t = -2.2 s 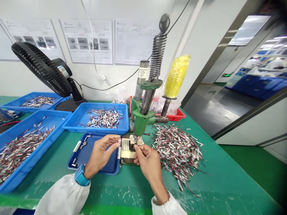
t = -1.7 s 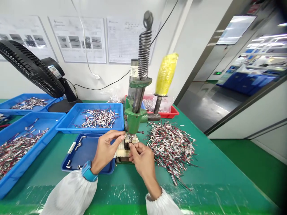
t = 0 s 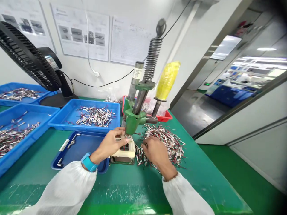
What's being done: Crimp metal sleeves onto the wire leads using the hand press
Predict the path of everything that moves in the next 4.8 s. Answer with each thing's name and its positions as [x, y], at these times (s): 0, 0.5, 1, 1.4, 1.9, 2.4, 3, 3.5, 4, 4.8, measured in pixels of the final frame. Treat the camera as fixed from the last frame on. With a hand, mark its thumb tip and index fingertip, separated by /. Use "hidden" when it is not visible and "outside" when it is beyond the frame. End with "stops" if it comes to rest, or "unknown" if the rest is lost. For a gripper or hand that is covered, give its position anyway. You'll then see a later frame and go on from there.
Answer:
press lever with yellow grip: [167, 81] [167, 81] [167, 81] [167, 81] [167, 81] [167, 81] [167, 81] [167, 81] [201, 94] [169, 81]
red and black wire lead: hidden [151, 138] [132, 142] [126, 141] [127, 141] [126, 142] [127, 142] [127, 143] [127, 140] hidden
small metal sleeve: hidden hidden hidden hidden [109, 142] [113, 140] [125, 137] [126, 138] [126, 135] hidden
left hand: [131, 141]/[130, 143] [93, 152]/[95, 151] [90, 155]/[93, 159] [91, 154]/[94, 157] [108, 144]/[108, 141] [113, 142]/[112, 139] [126, 137]/[127, 138] [125, 140]/[125, 133] [124, 140]/[125, 135] [94, 151]/[95, 149]
right hand: [144, 146]/[143, 147] [149, 139]/[148, 141] [131, 144]/[130, 146] [126, 141]/[124, 150] [125, 142]/[126, 154] [125, 142]/[126, 153] [126, 142]/[127, 153] [154, 123]/[159, 121] [193, 92]/[202, 75] [141, 142]/[140, 143]

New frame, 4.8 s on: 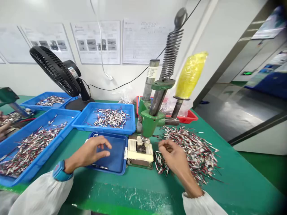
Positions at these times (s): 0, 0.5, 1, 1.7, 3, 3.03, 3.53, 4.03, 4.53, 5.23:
press lever with yellow grip: [191, 75] [191, 75] [191, 75] [191, 75] [191, 75] [191, 75] [191, 75] [243, 121] [190, 76] [190, 76]
red and black wire lead: [161, 145] [151, 143] [143, 144] [141, 145] [143, 143] [143, 143] [144, 145] [142, 149] [141, 148] hidden
small metal sleeve: hidden hidden hidden [108, 165] [142, 138] [142, 138] [143, 140] [141, 143] [144, 141] hidden
left hand: [111, 151]/[112, 149] [112, 166]/[110, 171] unknown
right hand: [160, 145]/[159, 146] [154, 146]/[154, 142] [142, 145]/[142, 151] [141, 145]/[142, 155] [142, 145]/[143, 156] [142, 145]/[143, 156] [152, 146]/[153, 152] [192, 116]/[198, 103] [161, 149]/[157, 149] [153, 148]/[153, 148]

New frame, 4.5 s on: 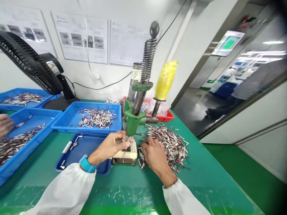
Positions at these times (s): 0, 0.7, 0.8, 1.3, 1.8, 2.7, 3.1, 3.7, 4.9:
red and black wire lead: hidden [137, 145] [129, 141] [127, 143] [128, 142] [128, 145] [129, 148] [107, 121] hidden
small metal sleeve: hidden hidden hidden hidden [122, 135] [127, 140] [129, 142] [108, 119] hidden
left hand: [132, 141]/[132, 143] [81, 138]/[83, 138] [83, 138]/[85, 139] [83, 138]/[88, 139] [123, 136]/[122, 133] [126, 141]/[126, 135] [126, 142]/[126, 137] [105, 126]/[108, 121] [96, 137]/[98, 136]
right hand: [145, 147]/[142, 147] [137, 146]/[137, 146] [130, 145]/[129, 147] [127, 144]/[128, 154] [127, 144]/[128, 154] [167, 87]/[178, 80] unknown

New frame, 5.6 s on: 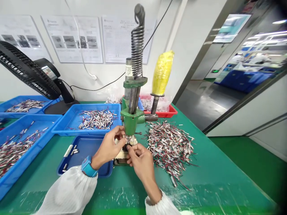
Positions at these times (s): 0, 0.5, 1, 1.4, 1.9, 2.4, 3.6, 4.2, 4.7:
red and black wire lead: hidden hidden hidden hidden [150, 136] [131, 142] [128, 142] stops
small metal sleeve: hidden hidden hidden hidden hidden hidden [111, 138] [126, 139] [125, 138]
left hand: [126, 138]/[127, 134] [125, 140]/[127, 132] [125, 141]/[126, 136] [130, 141]/[131, 144] [74, 146]/[77, 145] [73, 151]/[77, 153] [110, 138]/[110, 136] [126, 139]/[128, 136] [125, 140]/[126, 136]
right hand: [127, 144]/[130, 153] [148, 131]/[151, 130] unknown

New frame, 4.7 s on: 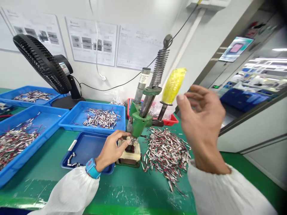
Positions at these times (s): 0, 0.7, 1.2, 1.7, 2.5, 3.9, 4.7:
press lever with yellow grip: [174, 86] [174, 86] [172, 85] [210, 120] [175, 85] stops
small metal sleeve: hidden hidden hidden hidden hidden [111, 141] [132, 138]
left hand: [131, 141]/[131, 137] [135, 140]/[134, 141] [129, 141]/[130, 137] [129, 142]/[130, 138] [123, 131]/[124, 129] [112, 143]/[109, 142] [134, 138]/[134, 132]
right hand: [177, 96]/[187, 89] [171, 98]/[181, 92] [164, 70]/[169, 69] [203, 75]/[193, 73] [146, 154]/[143, 150] [134, 141]/[138, 140] [132, 143]/[134, 140]

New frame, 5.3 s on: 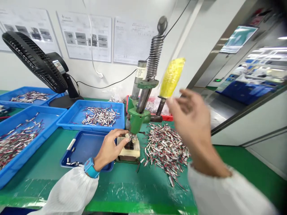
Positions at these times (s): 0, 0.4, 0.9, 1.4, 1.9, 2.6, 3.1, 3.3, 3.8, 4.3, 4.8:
press lever with yellow grip: [172, 78] [210, 88] [172, 77] stops
red and black wire lead: [131, 142] [131, 137] [117, 125] hidden hidden hidden hidden hidden hidden hidden hidden
red and black wire lead: [140, 164] [140, 164] [140, 164] [140, 164] [139, 159] [141, 155] [142, 150] [140, 144] [130, 140] [132, 139] [132, 141]
small metal sleeve: [130, 137] [130, 132] [118, 125] hidden hidden hidden hidden hidden hidden hidden hidden
small metal sleeve: hidden hidden hidden hidden hidden [112, 146] [113, 145] [114, 142] [117, 138] [129, 135] [130, 137]
left hand: [128, 138]/[128, 133] [128, 139]/[129, 134] [121, 132]/[123, 129] [70, 153]/[76, 147] [81, 148]/[83, 147] [112, 147]/[111, 142] [112, 146]/[112, 143] [115, 144]/[113, 142] [118, 140]/[117, 137] [131, 134]/[129, 128] [128, 138]/[130, 129]
right hand: [165, 94]/[178, 86] [165, 129]/[163, 121] [146, 160]/[142, 162] [143, 162]/[140, 162] [142, 163]/[141, 159] [147, 156]/[145, 159] [148, 153]/[145, 155] [143, 148]/[142, 148] [130, 142]/[131, 151] [130, 142]/[130, 151] [158, 121]/[161, 120]

